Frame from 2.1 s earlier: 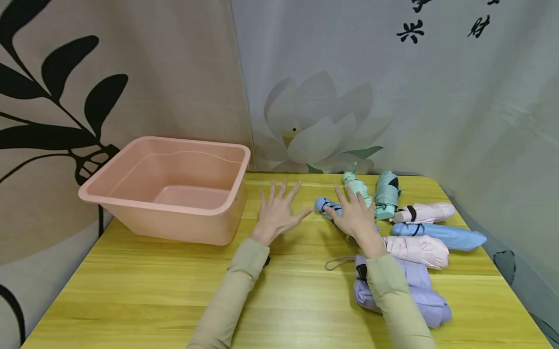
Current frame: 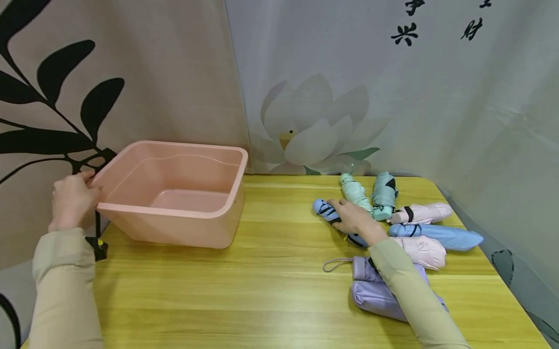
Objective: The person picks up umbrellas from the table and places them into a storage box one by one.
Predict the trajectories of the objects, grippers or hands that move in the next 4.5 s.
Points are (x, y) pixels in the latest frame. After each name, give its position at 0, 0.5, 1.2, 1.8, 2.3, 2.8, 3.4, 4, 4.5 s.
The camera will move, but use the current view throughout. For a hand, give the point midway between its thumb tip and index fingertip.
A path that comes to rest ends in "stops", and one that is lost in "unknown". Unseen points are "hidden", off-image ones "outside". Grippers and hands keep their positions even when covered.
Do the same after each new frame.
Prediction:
pink plastic storage box: (174, 194) (175, 195) (190, 199) (208, 205) (228, 215) (245, 222) (263, 229) (268, 231) (268, 232)
blue and black striped folded umbrella: (341, 222) (341, 222) (346, 218) (355, 204) (364, 198) (371, 196) (375, 181) (353, 161) (320, 157)
left hand: (90, 177) (90, 181) (107, 191) (125, 200) (145, 211) (160, 222) (176, 233) (183, 213) (189, 197)
right hand: (325, 212) (325, 212) (329, 204) (341, 190) (351, 185) (358, 180) (363, 166) (339, 148) (303, 146)

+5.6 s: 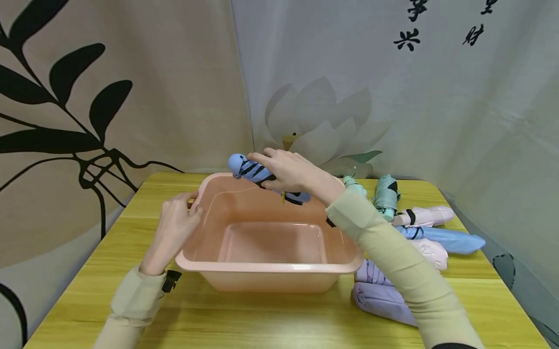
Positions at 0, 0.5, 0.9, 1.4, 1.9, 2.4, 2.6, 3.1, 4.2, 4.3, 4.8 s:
blue and black striped folded umbrella: (270, 179) (261, 194) (257, 204) (255, 214) (256, 216) (257, 219) (257, 219) (255, 219) (257, 231) stops
right hand: (250, 172) (242, 188) (238, 200) (234, 211) (239, 212) (241, 214) (241, 214) (235, 213) (226, 215) (228, 210) (235, 179)

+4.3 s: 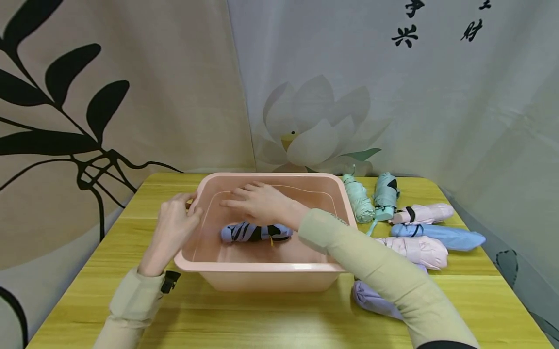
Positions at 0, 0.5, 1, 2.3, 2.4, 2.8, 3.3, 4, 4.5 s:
mint green folded umbrella: (358, 198) (358, 198) (358, 198) (358, 198) (358, 198) (357, 199) (356, 198) (357, 187) (355, 170)
right hand: (226, 210) (234, 179) (270, 150) (344, 176) (345, 179) (342, 188) (342, 188) (346, 178) (347, 166)

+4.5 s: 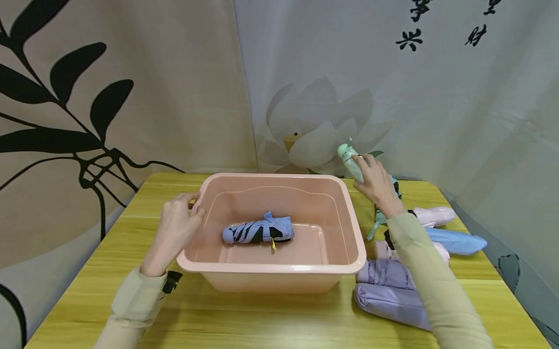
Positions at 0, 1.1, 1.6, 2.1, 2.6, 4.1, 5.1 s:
mint green folded umbrella: (359, 172) (309, 148) (270, 159) (254, 177) (251, 191) (256, 210) (259, 214)
right hand: (350, 168) (303, 150) (266, 163) (249, 182) (244, 194) (244, 212) (243, 186)

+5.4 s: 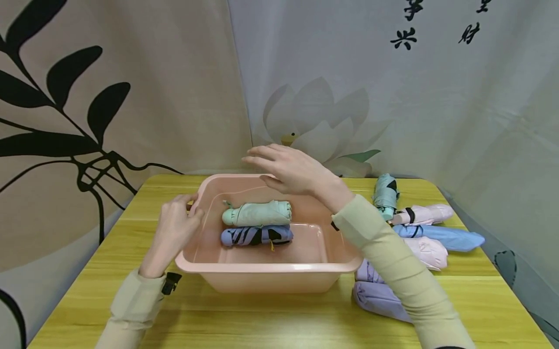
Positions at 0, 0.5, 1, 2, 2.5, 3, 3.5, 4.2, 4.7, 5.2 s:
teal folded umbrella with black patch: (385, 197) (385, 197) (385, 197) (384, 197) (384, 197) (381, 197) (380, 196) (381, 192) (377, 181) (373, 168)
right hand: (248, 169) (300, 150) (353, 153) (377, 188) (376, 190) (372, 190) (372, 189) (375, 184) (371, 176) (367, 167)

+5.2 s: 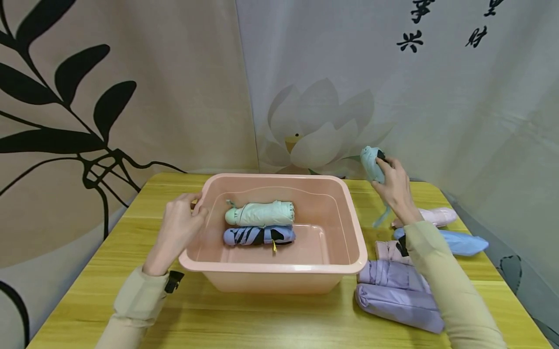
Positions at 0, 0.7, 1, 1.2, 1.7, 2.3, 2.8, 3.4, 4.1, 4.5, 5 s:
teal folded umbrella with black patch: (378, 171) (361, 156) (349, 152) (341, 150) (320, 152) (291, 161) (271, 169) (261, 186) (260, 200) (260, 202) (258, 204)
right hand: (371, 169) (356, 159) (345, 157) (340, 155) (318, 159) (289, 168) (268, 175) (256, 192) (255, 202) stops

